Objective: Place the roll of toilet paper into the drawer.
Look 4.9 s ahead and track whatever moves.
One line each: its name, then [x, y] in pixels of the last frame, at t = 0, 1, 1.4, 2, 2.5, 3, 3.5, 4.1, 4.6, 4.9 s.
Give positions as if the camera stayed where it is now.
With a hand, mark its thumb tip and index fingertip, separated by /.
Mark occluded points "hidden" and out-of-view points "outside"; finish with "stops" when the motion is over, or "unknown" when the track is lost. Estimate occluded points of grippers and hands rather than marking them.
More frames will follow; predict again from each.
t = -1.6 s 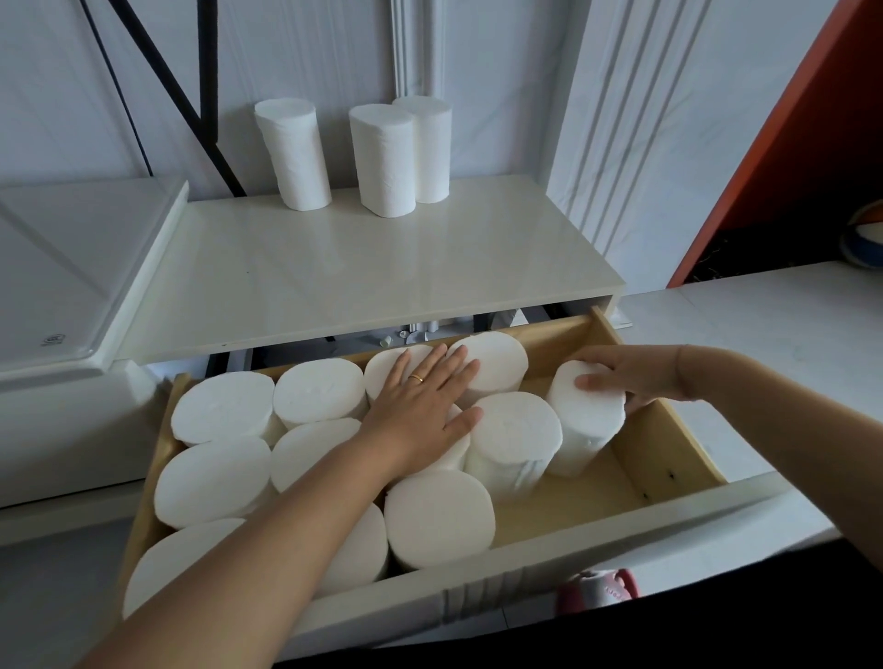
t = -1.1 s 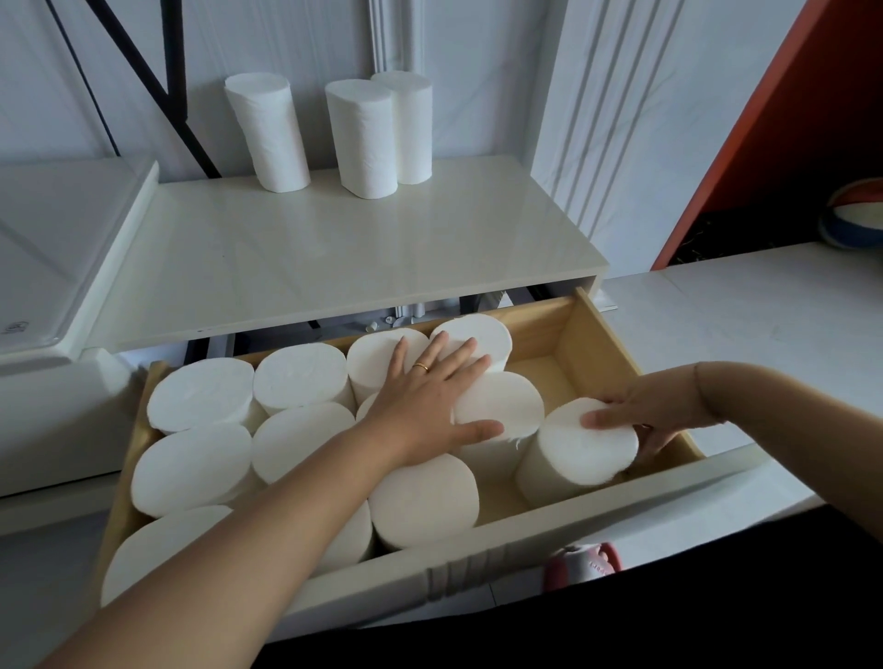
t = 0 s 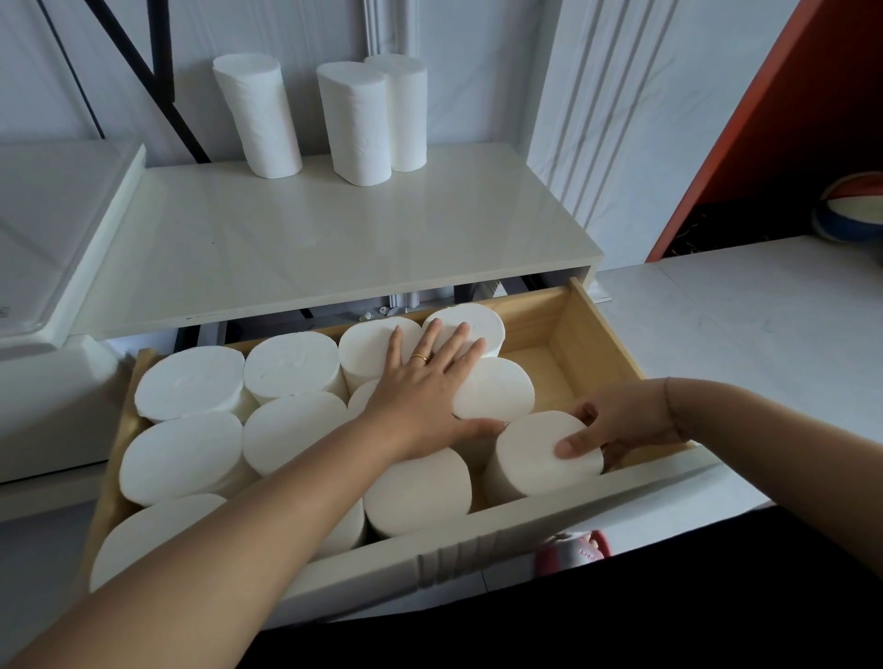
white toilet paper roll: [544, 458] [513, 466] stops
white toilet paper roll: [356, 124] [356, 124] [356, 124] [356, 124] [352, 120] [341, 127] [428, 189] [559, 262] [542, 310] [541, 325]
left hand: [503, 413]/[481, 329] [501, 405]/[482, 327] [490, 387]/[474, 321] [393, 266]/[369, 229] [381, 262]/[361, 228] [380, 261]/[360, 229] [392, 279]/[364, 243] [490, 346]/[472, 300] [530, 331]/[497, 268] [532, 321]/[497, 267]
right hand: [556, 449]/[548, 450] [526, 457]/[521, 457] [502, 448]/[516, 449] [386, 210]/[416, 184] [337, 150]/[385, 127] [326, 150]/[366, 131] [414, 231]/[436, 189] [557, 318]/[537, 258] [551, 352]/[531, 292] [554, 278]/[535, 277]

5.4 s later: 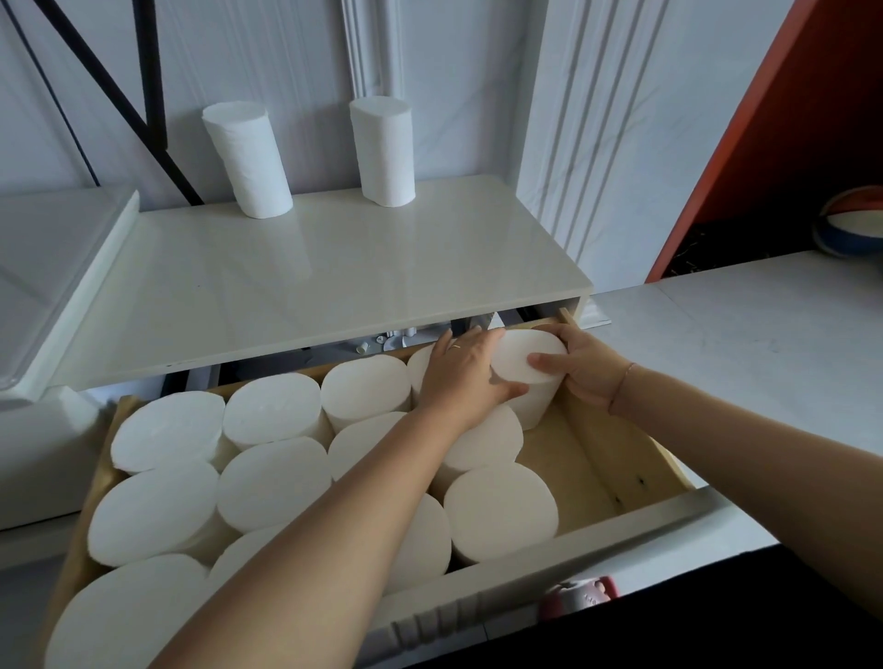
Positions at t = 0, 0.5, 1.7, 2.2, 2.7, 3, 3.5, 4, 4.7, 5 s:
white toilet paper roll: [527, 375] [525, 373] [518, 351] stops
white toilet paper roll: [384, 152] [384, 152] [385, 148] [390, 162] [423, 218] [462, 255] [568, 348] [560, 392] [556, 408] [550, 417]
left hand: [527, 378]/[502, 321] [501, 370]/[487, 322] [341, 304]/[323, 288] [340, 303]/[324, 286] [345, 305]/[325, 281] [367, 324]/[340, 294] [505, 366]/[487, 312] [566, 410]/[537, 349] [555, 418]/[526, 342] [547, 426]/[533, 359]
right hand: [528, 361]/[526, 337] [524, 358]/[530, 325] [367, 174]/[412, 154] [371, 188]/[410, 164] [401, 253]/[437, 206] [439, 300]/[460, 243] [578, 409]/[547, 339] [564, 426]/[537, 366] [564, 395]/[537, 385] [555, 405]/[535, 391]

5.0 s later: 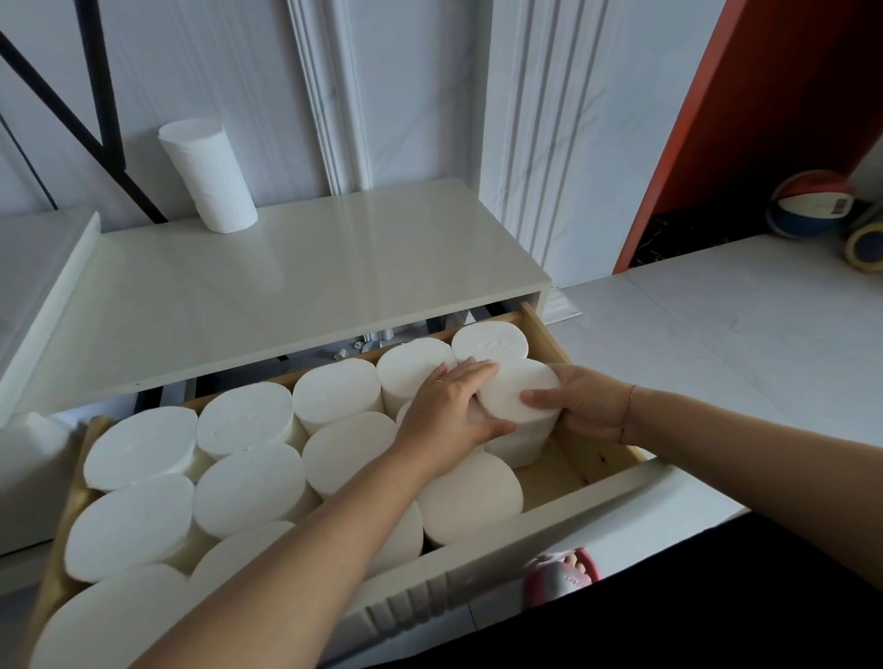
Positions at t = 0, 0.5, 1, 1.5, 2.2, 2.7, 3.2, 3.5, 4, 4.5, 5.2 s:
white toilet paper roll: [519, 408] [522, 407] [524, 428] stops
white toilet paper roll: [210, 175] [210, 175] [210, 175] [210, 175] [204, 174] [201, 186] [248, 240] [298, 273] [392, 317] [559, 390] [590, 409]
left hand: [512, 416]/[496, 353] [500, 409]/[489, 355] [340, 354]/[319, 306] [241, 322]/[212, 296] [234, 322]/[213, 299] [236, 323]/[215, 299] [245, 322]/[214, 296] [283, 317]/[255, 276] [405, 348]/[383, 298] [563, 421]/[519, 344] [588, 459]/[540, 362]
right hand: [519, 395]/[501, 384] [513, 400]/[518, 364] [375, 323]/[386, 289] [225, 255]/[264, 215] [187, 195]/[253, 163] [205, 213]/[243, 167] [265, 276]/[287, 225] [318, 316]/[335, 258] [424, 364]/[411, 290] [582, 429]/[535, 364] [616, 459]/[571, 413]

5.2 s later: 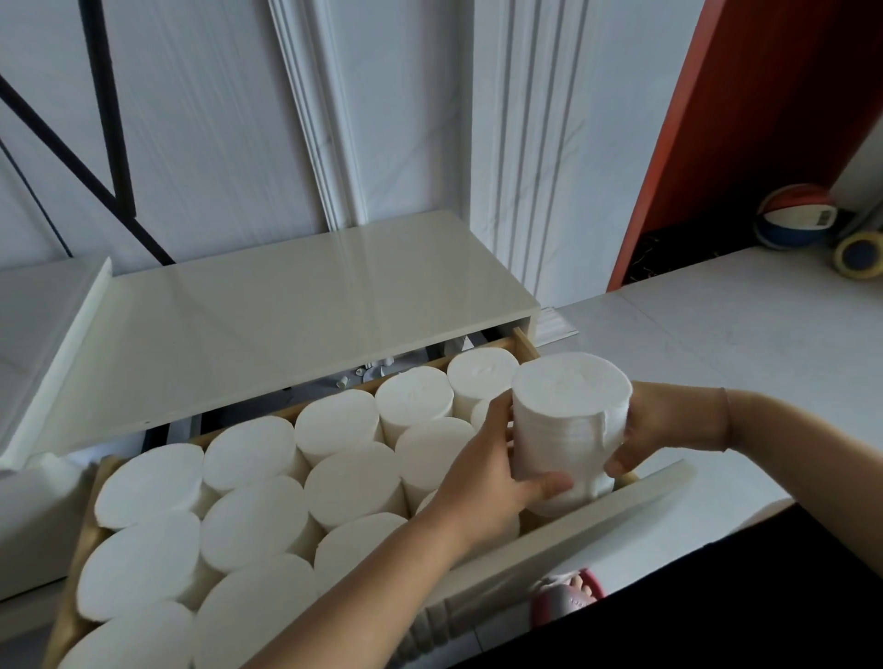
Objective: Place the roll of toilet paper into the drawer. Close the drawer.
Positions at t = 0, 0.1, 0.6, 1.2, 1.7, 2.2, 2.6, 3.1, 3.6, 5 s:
white toilet paper roll: [568, 432] [577, 432] [568, 465] [558, 480] [553, 489] [536, 504] [536, 504] [536, 504] [536, 504] hidden
wooden drawer with white front: [363, 516] [363, 516] [363, 516] [363, 516] [363, 516] [363, 516] [369, 512] [359, 445] [358, 414] [361, 416]
left hand: [576, 479]/[527, 386] [581, 493]/[535, 394] [562, 456]/[543, 424] [550, 468]/[543, 425] [545, 479]/[549, 427] [485, 510]/[469, 447] [339, 615]/[322, 502] [297, 460]/[281, 418] [284, 385]/[267, 350] [275, 359]/[256, 342]
right hand: [604, 478]/[557, 435] [610, 488]/[562, 439] [568, 457]/[542, 440] [561, 471]/[554, 459] [555, 482]/[555, 462] [485, 488]/[494, 424] [454, 494]/[469, 416] [420, 399]/[436, 344] [395, 336]/[411, 298] [396, 315]/[402, 294]

